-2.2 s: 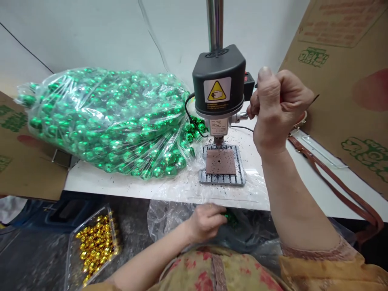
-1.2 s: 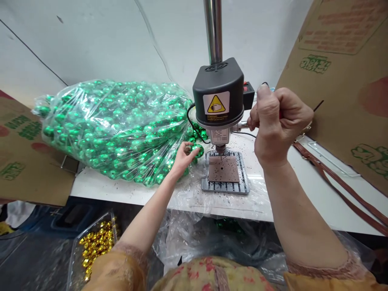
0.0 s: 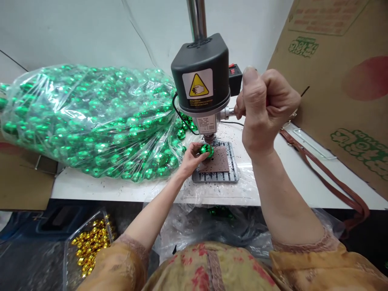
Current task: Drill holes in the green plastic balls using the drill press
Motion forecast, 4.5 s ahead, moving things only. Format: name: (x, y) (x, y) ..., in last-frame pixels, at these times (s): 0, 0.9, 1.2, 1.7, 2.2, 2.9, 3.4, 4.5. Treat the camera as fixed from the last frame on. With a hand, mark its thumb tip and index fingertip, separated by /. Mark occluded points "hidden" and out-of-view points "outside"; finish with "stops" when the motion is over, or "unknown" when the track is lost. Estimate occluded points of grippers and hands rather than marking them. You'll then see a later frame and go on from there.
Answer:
green plastic ball: (207, 151) (212, 155) (212, 155) (212, 155) (212, 155) (212, 155) (209, 177) hidden
left hand: (210, 152)/(202, 146) (217, 162)/(211, 148) (217, 161)/(212, 148) (217, 162)/(211, 148) (217, 162)/(212, 148) (218, 161)/(211, 149) (214, 188)/(214, 176) (184, 136)/(187, 131)
right hand: (249, 63)/(253, 107) (247, 67)/(251, 110) (249, 91)/(250, 128) (247, 110)/(255, 138) (243, 125)/(253, 146) (243, 109)/(251, 140) (241, 56)/(254, 102) (245, 66)/(251, 110)

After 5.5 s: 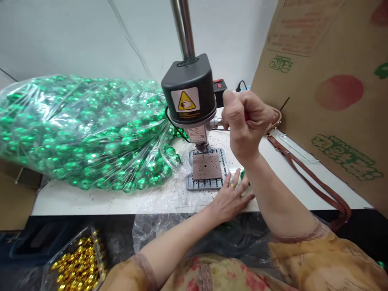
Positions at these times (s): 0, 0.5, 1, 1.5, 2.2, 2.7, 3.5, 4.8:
drill press feed lever: (229, 120) (243, 115) (223, 112) (214, 106) (217, 111) (216, 115) (217, 114) (219, 122)
green plastic ball: (244, 175) (250, 201) (187, 202) (183, 189) (186, 182) (191, 166) (202, 160) (206, 163)
left hand: (246, 202)/(254, 193) (255, 210)/(267, 205) (187, 208)/(190, 196) (184, 192)/(188, 184) (184, 176)/(180, 174) (189, 161)/(183, 161) (204, 164)/(197, 156) (210, 168)/(204, 158)
right hand: (226, 93)/(234, 126) (220, 93)/(240, 123) (220, 95)/(236, 126) (221, 97)/(236, 125) (225, 95)/(240, 128) (225, 96)/(241, 128) (224, 96)/(240, 129) (226, 123)/(242, 149)

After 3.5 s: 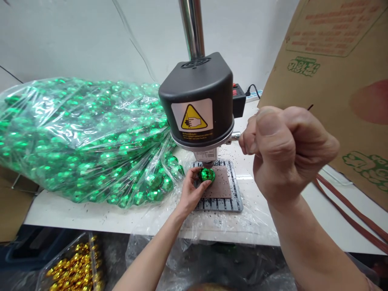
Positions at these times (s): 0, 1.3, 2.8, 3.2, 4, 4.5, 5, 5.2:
drill press feed lever: (241, 138) (240, 145) (241, 147) (239, 146) (242, 147) (243, 149) stops
green plastic ball: (208, 175) (212, 179) (224, 250) (223, 254) hidden hidden hidden hidden
green plastic ball: hidden hidden hidden hidden hidden (193, 171) (206, 174) (208, 174)
left hand: (211, 179)/(203, 169) (218, 185)/(210, 172) (229, 255)/(228, 241) (202, 214)/(212, 207) (176, 165)/(180, 159) (189, 167)/(190, 162) (209, 175)/(204, 165) (212, 176)/(206, 165)
right hand: (260, 117)/(275, 162) (253, 151)/(272, 184) (258, 97)/(279, 149) (261, 107)/(277, 152) (261, 111)/(270, 159) (263, 112)/(268, 159) (264, 113)/(270, 158) (266, 116)/(271, 157)

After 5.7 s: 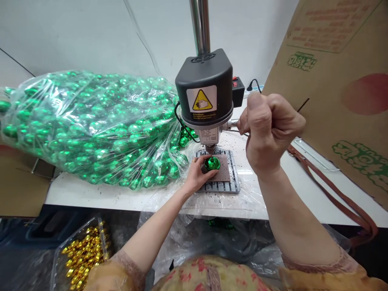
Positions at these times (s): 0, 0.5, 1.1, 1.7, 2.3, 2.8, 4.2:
drill press feed lever: (239, 124) (237, 126) (237, 129) (239, 133) (238, 125) (237, 124) (240, 125)
green plastic ball: (213, 164) (213, 164) (213, 165) (214, 164) (224, 230) hidden hidden
left hand: (216, 170)/(211, 157) (218, 170)/(212, 157) (218, 170)/(212, 157) (218, 170)/(212, 157) (230, 249)/(236, 239) (184, 144)/(190, 139) (207, 159)/(202, 152)
right hand: (251, 96)/(256, 135) (250, 123)/(260, 151) (247, 135)/(259, 159) (242, 145)/(255, 166) (249, 82)/(261, 123) (252, 89)/(258, 128) (253, 96)/(257, 132)

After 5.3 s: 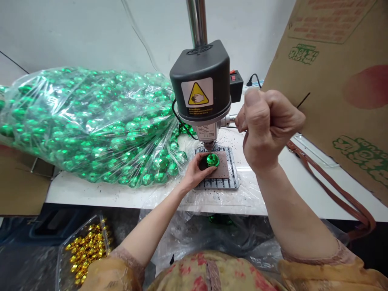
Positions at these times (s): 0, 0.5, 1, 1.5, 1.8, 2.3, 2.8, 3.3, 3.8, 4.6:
green plastic ball: (213, 161) (213, 161) (213, 161) (212, 161) (212, 162) (226, 228) hidden hidden hidden hidden
left hand: (217, 167)/(210, 155) (217, 167)/(211, 155) (217, 167)/(211, 155) (217, 167)/(210, 155) (217, 166)/(209, 155) (229, 242)/(235, 238) (183, 161)/(184, 150) (185, 157)/(180, 164) (180, 153)/(185, 141) (203, 165)/(192, 156)
right hand: (247, 95)/(256, 133) (249, 120)/(258, 147) (245, 129)/(257, 154) (239, 139)/(253, 159) (245, 116)/(254, 147) (248, 78)/(252, 123) (250, 84)/(241, 118) (248, 84)/(251, 125) (248, 87)/(251, 129) (252, 92)/(255, 130)

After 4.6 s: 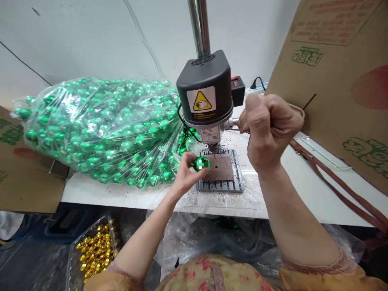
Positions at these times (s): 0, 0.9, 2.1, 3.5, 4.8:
green plastic ball: (202, 164) (212, 160) (217, 163) (216, 164) (226, 234)
left hand: (208, 167)/(197, 158) (213, 160)/(208, 153) (222, 168)/(215, 156) (222, 168)/(216, 156) (205, 190)/(209, 184)
right hand: (251, 98)/(257, 132) (251, 101)/(257, 134) (245, 94)/(251, 132) (244, 138)/(258, 158) (245, 77)/(257, 115)

